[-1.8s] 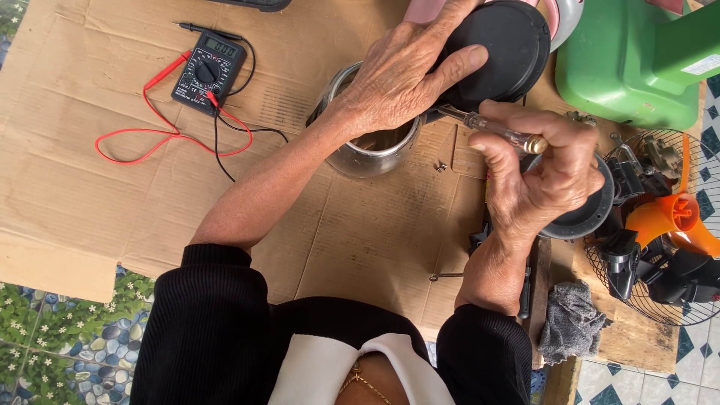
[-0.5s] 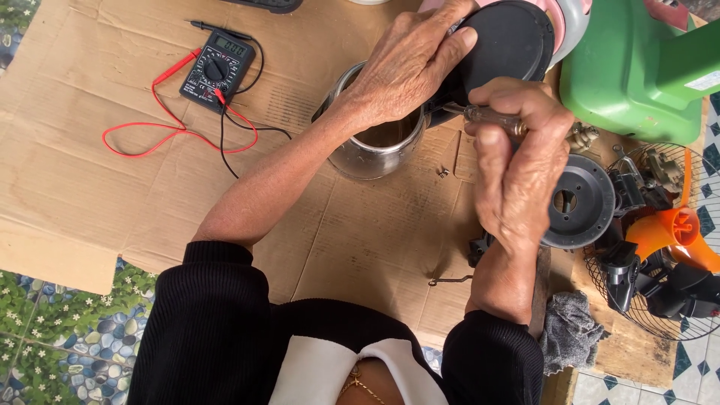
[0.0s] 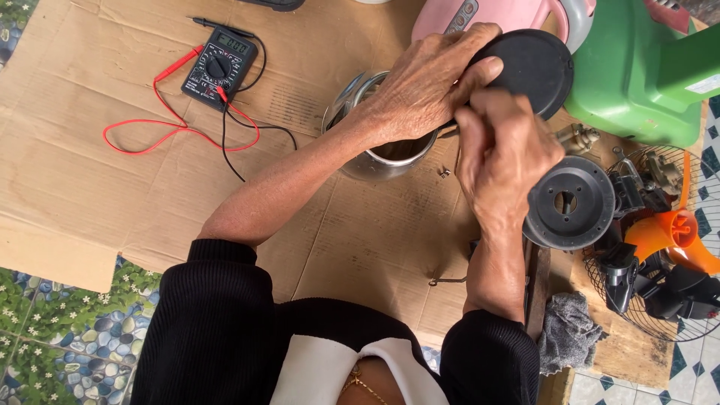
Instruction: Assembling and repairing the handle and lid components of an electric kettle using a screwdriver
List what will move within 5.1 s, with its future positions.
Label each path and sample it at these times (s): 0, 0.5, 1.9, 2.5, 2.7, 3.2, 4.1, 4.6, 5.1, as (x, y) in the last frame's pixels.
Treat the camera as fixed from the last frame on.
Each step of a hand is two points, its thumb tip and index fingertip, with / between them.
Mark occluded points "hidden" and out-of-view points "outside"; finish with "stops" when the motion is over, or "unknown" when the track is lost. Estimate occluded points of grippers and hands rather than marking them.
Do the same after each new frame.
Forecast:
clear-handled screwdriver with brass cap: (512, 138) (533, 154) (483, 139) (476, 132) (475, 129) (462, 139) (508, 135) (511, 149) (509, 152)
left hand: (495, 59)/(489, 50) (484, 51)/(481, 49) (481, 41)/(472, 50) (479, 35)/(464, 45) (477, 35)/(463, 43) (479, 33)/(456, 52) (482, 51)/(472, 51) (481, 54)/(475, 51) (485, 53)/(478, 51)
right hand: (468, 113)/(488, 103) (572, 177)/(593, 169) (473, 147)/(503, 133) (449, 126)/(492, 124) (447, 130)/(509, 122) (451, 132)/(487, 109) (512, 134)/(538, 130) (521, 153)/(539, 147) (511, 160)/(514, 150)

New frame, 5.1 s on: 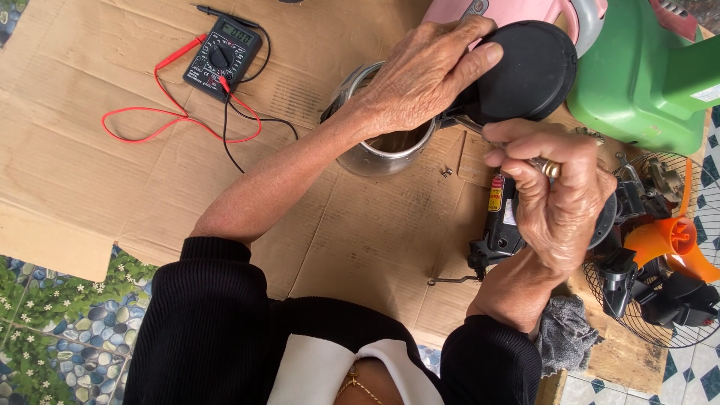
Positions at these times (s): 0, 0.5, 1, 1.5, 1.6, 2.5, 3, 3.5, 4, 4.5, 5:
clear-handled screwdriver with brass cap: (518, 152) (511, 143) (515, 138) (516, 138) (520, 137) (522, 133) (512, 138) (506, 144) (506, 156) (508, 157) (514, 140)
left hand: (496, 50)/(488, 48) (498, 47)/(478, 49) (496, 48)/(481, 45) (495, 48)/(480, 44) (496, 47)/(480, 44) (492, 47)/(478, 43) (489, 46)/(488, 31) (486, 47)/(477, 43) (489, 53)/(478, 49) (491, 55)/(480, 52) (503, 65)/(493, 56)
right hand: (519, 160)/(522, 150) (508, 142)/(527, 139) (507, 129)/(536, 133) (514, 140)/(527, 128) (514, 136)/(535, 122) (518, 133)/(537, 125) (503, 129)/(547, 131) (501, 144)/(524, 141) (500, 158)/(514, 157) (505, 159)/(523, 162) (508, 130)/(545, 129)

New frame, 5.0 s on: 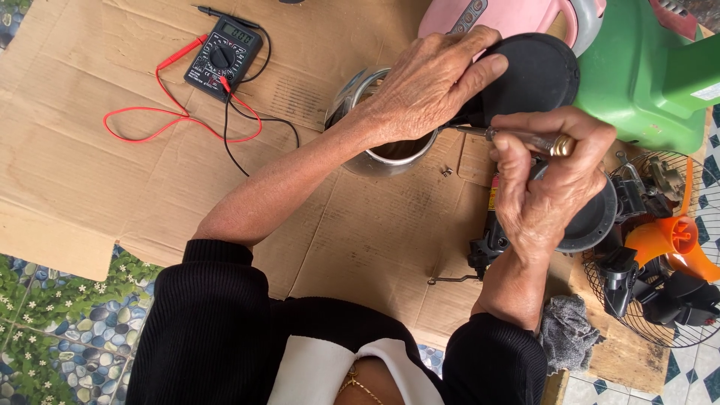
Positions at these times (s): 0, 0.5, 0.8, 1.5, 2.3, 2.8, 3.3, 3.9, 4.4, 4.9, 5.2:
stainless steel electric kettle with black lid and handle: (387, 125) (382, 125) (384, 125) (387, 128) (379, 121) (375, 142) (378, 149) (371, 127) (378, 119) stops
clear-handled screwdriver with brass cap: (512, 138) (587, 174) (573, 106) (528, 133) (493, 154) (463, 221) (451, 238) (408, 242) (370, 223) (381, 225) (395, 225)
left hand: (501, 63)/(492, 55) (487, 57)/(483, 53) (489, 60)/(481, 67) (365, 74)/(397, 72) (358, 54)/(385, 66) (398, 129)/(419, 90) (393, 126)/(415, 101) (350, 96)/(384, 72) (404, 100)/(421, 47) (407, 131)/(422, 72) (407, 127)/(420, 71)
right hand: (506, 128)/(543, 128) (622, 175)/(645, 149) (533, 113)/(570, 70) (392, 159)/(438, 124) (450, 156)/(474, 117) (422, 212)/(449, 184) (408, 234)/(438, 206) (368, 232)/(402, 210) (334, 215)/(374, 193) (343, 226)/(376, 193) (362, 217)/(384, 175)

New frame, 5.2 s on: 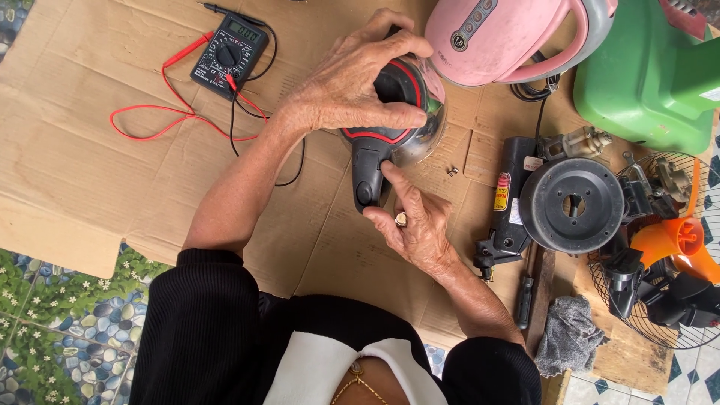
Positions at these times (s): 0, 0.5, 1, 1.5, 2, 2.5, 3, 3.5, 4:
clear-handled screwdriver with brass cap: (402, 219) (517, 202) (458, 160) (401, 200) (387, 204) (391, 207) hidden hidden hidden
left hand: (415, 120)/(428, 63) (424, 113)/(437, 60) (427, 96)/(431, 59) (381, 107)/(391, 88) (373, 131)/(369, 113) (382, 156)/(367, 136) (359, 201)/(357, 213) (341, 237)/(345, 236) (343, 228)/(325, 183)
right hand: (369, 212)/(391, 169) (503, 178)/(503, 164) (420, 156)/(440, 119) (368, 214)/(395, 195) (358, 217)/(387, 203) (360, 213)/(383, 196) (372, 222)/(379, 195) (377, 217)/(382, 191) (377, 209)/(383, 186)

